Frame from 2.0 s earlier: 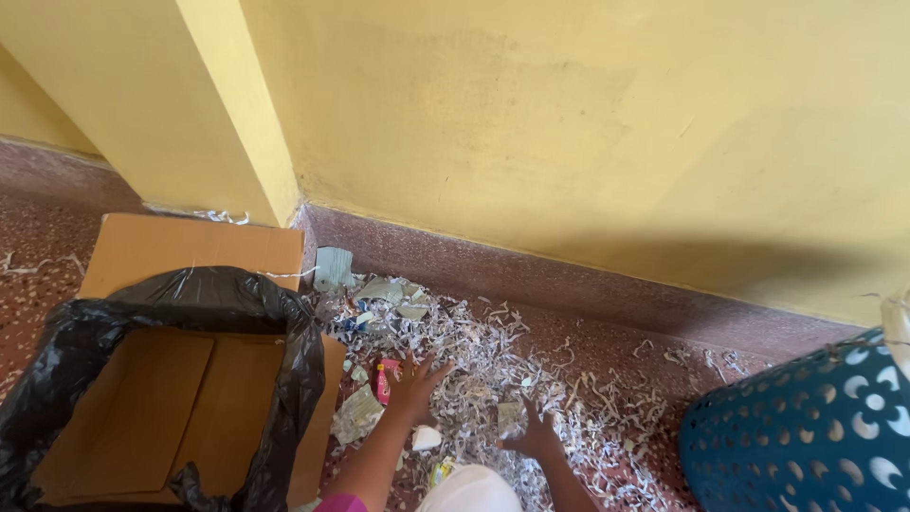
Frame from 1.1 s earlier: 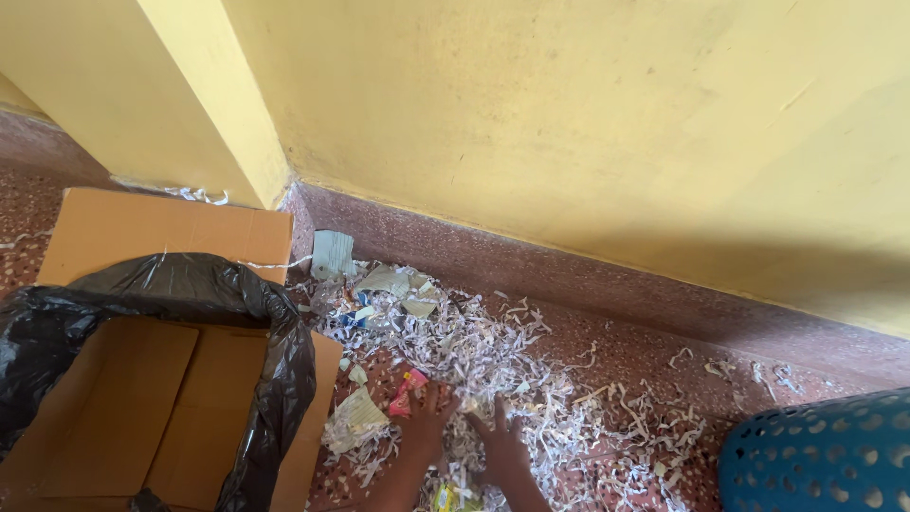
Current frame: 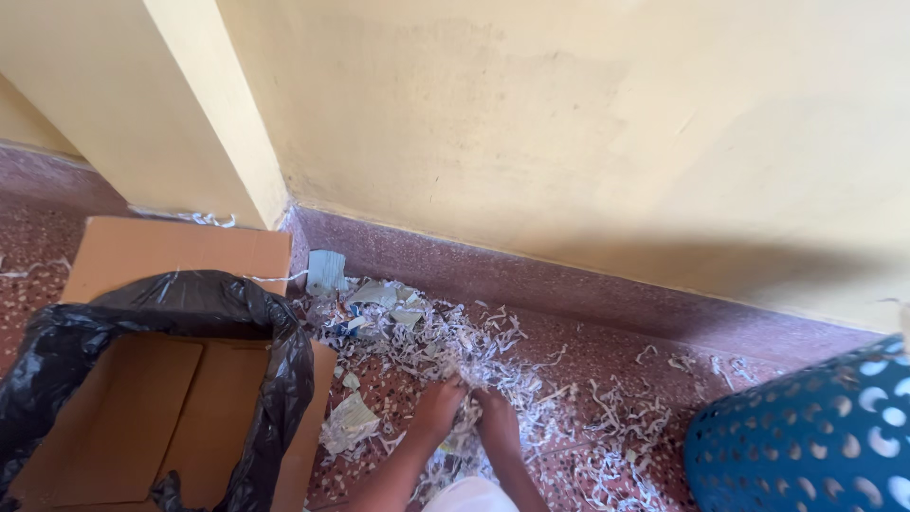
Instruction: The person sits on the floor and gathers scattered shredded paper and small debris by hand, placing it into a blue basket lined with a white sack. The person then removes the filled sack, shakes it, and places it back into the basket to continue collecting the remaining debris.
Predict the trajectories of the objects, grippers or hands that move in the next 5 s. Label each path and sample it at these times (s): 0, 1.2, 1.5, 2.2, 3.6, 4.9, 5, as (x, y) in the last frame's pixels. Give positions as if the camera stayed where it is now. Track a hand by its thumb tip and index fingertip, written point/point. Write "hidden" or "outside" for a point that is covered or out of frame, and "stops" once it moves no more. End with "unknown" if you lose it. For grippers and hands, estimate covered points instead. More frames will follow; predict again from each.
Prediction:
bunch of shredded paper with pink wrapper: (466, 408) (719, 315) outside outside outside outside outside
left hand: (459, 395)/(463, 392) (694, 227)/(708, 228) outside outside outside/(849, 483) outside outside
right hand: (486, 415)/(473, 391) (751, 278)/(736, 235) outside outside outside/(907, 485) outside outside

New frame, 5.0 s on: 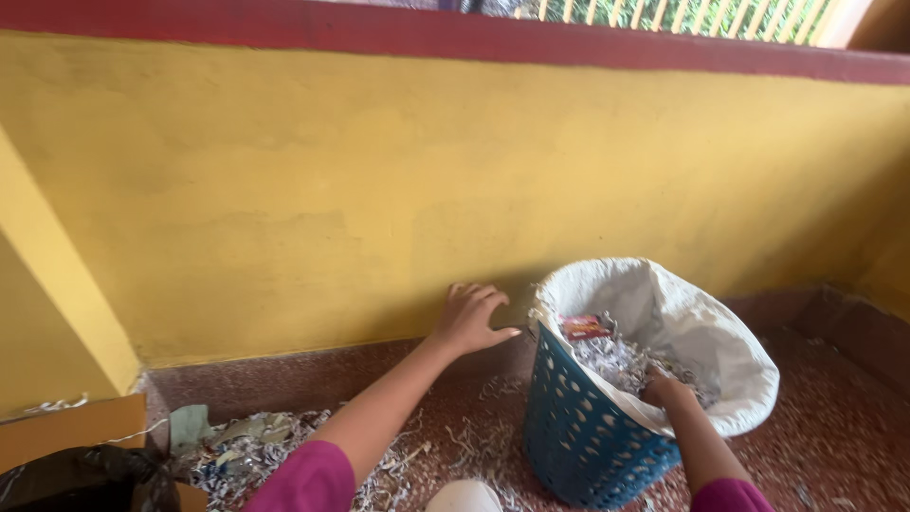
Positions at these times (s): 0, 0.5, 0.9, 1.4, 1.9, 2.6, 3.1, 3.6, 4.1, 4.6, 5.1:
bunch of shredded paper with pale scraps: (256, 444) (256, 444) (256, 444) (256, 444) (256, 444) (266, 427) (268, 437) (287, 449) (292, 448) (311, 415) (341, 357)
left hand: (515, 335)/(504, 301) (349, 328)/(339, 286) (309, 378)/(291, 334) (280, 448)/(266, 402) (256, 478)/(260, 427) (242, 461)/(246, 424) (269, 475)/(273, 461) (291, 482)/(290, 469) (294, 455)/(291, 450) (309, 424)/(311, 404) (328, 366)/(330, 346)
right hand: (631, 405)/(631, 386) (617, 316)/(610, 277) (435, 350)/(434, 311) (349, 424)/(344, 386) (327, 470)/(315, 424) (315, 468)/(310, 412) (298, 479)/(295, 457) (319, 485)/(312, 474) (305, 475)/(293, 460) (348, 415)/(340, 405) (368, 364)/(365, 350)

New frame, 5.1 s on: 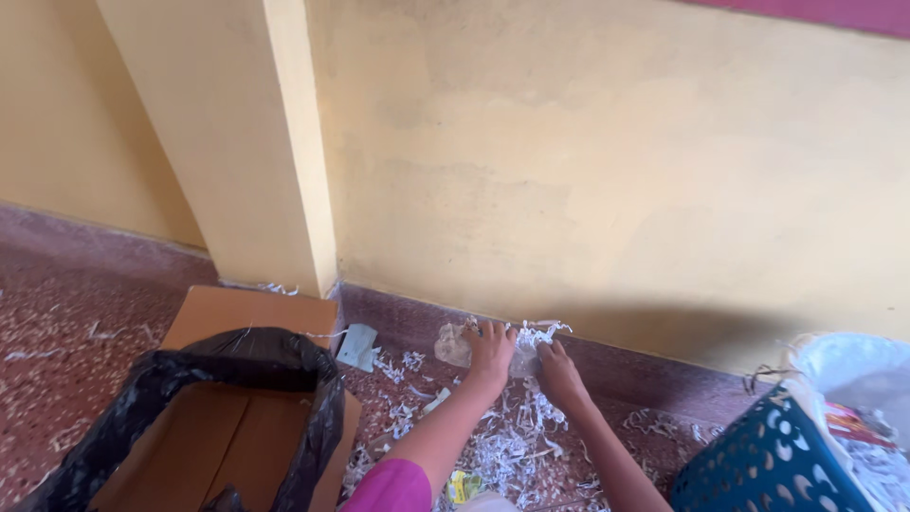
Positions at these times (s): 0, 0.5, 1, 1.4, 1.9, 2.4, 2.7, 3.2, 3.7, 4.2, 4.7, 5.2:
bunch of shredded paper with pale scraps: (520, 350) (664, 319) outside outside outside outside outside outside outside stops
left hand: (498, 350)/(505, 330) (618, 304)/(633, 280) outside outside (822, 511)/(819, 507) outside/(815, 505) outside/(830, 503) outside (690, 346)/(701, 330) (509, 332)/(517, 314) (425, 417)/(433, 385) (406, 484)/(421, 426)
right hand: (540, 365)/(541, 350) (673, 323)/(681, 310) outside outside outside outside outside outside outside/(896, 511) (758, 366)/(756, 363) (527, 428)/(525, 400) (480, 489)/(487, 430)

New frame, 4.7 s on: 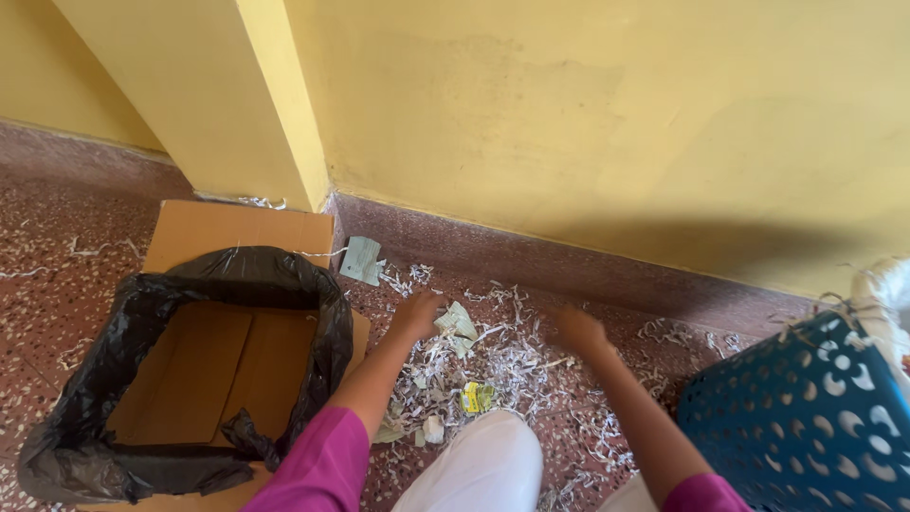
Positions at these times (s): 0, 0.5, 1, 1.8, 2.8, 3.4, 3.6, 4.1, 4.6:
bunch of shredded paper with yellow wrapper: (472, 394) (472, 394) (457, 387) (439, 390) (476, 341) (597, 269) (711, 269) outside outside
left hand: (434, 333)/(442, 300) (417, 394)/(430, 339) (397, 381)/(420, 341) (413, 401)/(427, 354) (448, 351)/(476, 310) (572, 286)/(617, 228) (673, 279)/(729, 215) outside (896, 431)/outside
right hand: (543, 343)/(540, 315) (492, 397)/(498, 341) (468, 420)/(480, 357) (461, 401)/(444, 388) (509, 355)/(491, 335) (655, 299)/(633, 269) (785, 294)/(764, 256) outside outside

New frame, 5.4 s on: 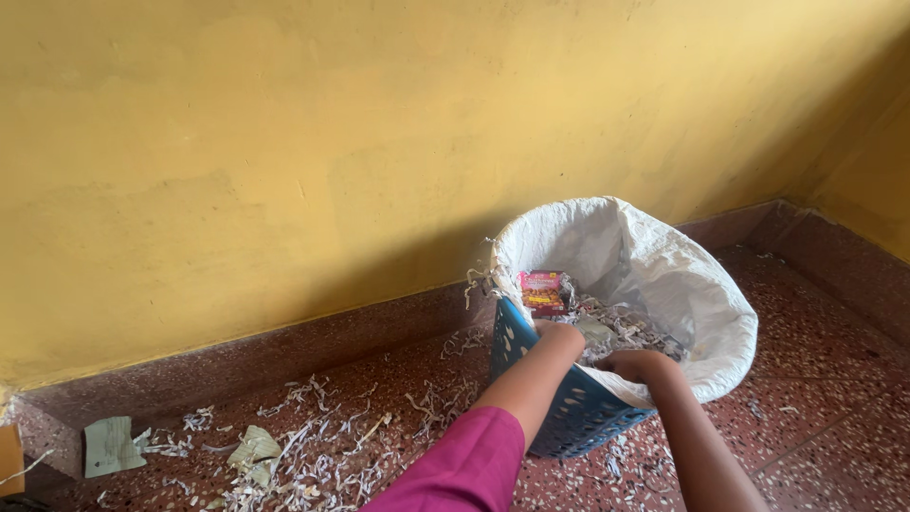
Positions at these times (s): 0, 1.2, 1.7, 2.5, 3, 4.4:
bunch of shredded paper with yellow wrapper: (600, 341) (584, 323) (600, 324) (589, 319) stops
left hand: (571, 357)/(565, 338) (543, 288)/(540, 285) (634, 290)/(631, 286) (540, 319)/(540, 313) (530, 309)/(530, 293) (304, 330)/(303, 297)
right hand: (607, 384)/(590, 375) (603, 352)/(595, 319) (601, 335)/(614, 300) (599, 343)/(607, 303) (599, 341)/(605, 301) (592, 351)/(610, 296)

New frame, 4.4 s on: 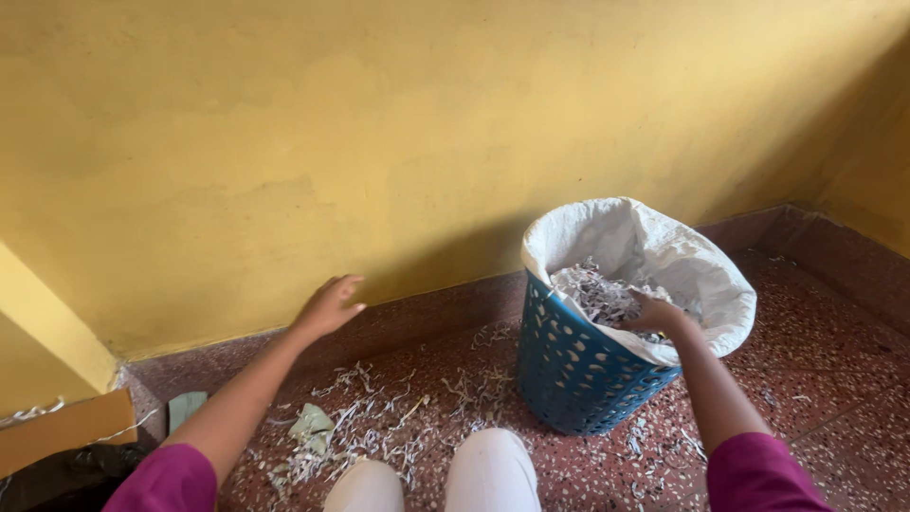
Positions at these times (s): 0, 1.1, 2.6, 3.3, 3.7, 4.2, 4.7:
small bunch of paper shreds and green scraps: (311, 428) (311, 428) (324, 458) (333, 480) (335, 484) (343, 454) (351, 424)
left hand: (362, 306)/(361, 279) outside/(284, 467) (310, 476)/(324, 444) (324, 493)/(321, 468) (329, 497)/(331, 461) (333, 486)/(330, 469) (330, 406)/(334, 401)
right hand: (610, 326)/(625, 280) (379, 444)/(371, 411) outside/(320, 474) (354, 500)/(347, 474) (355, 487)/(332, 462) (343, 482)/(327, 472) (360, 424)/(352, 416)

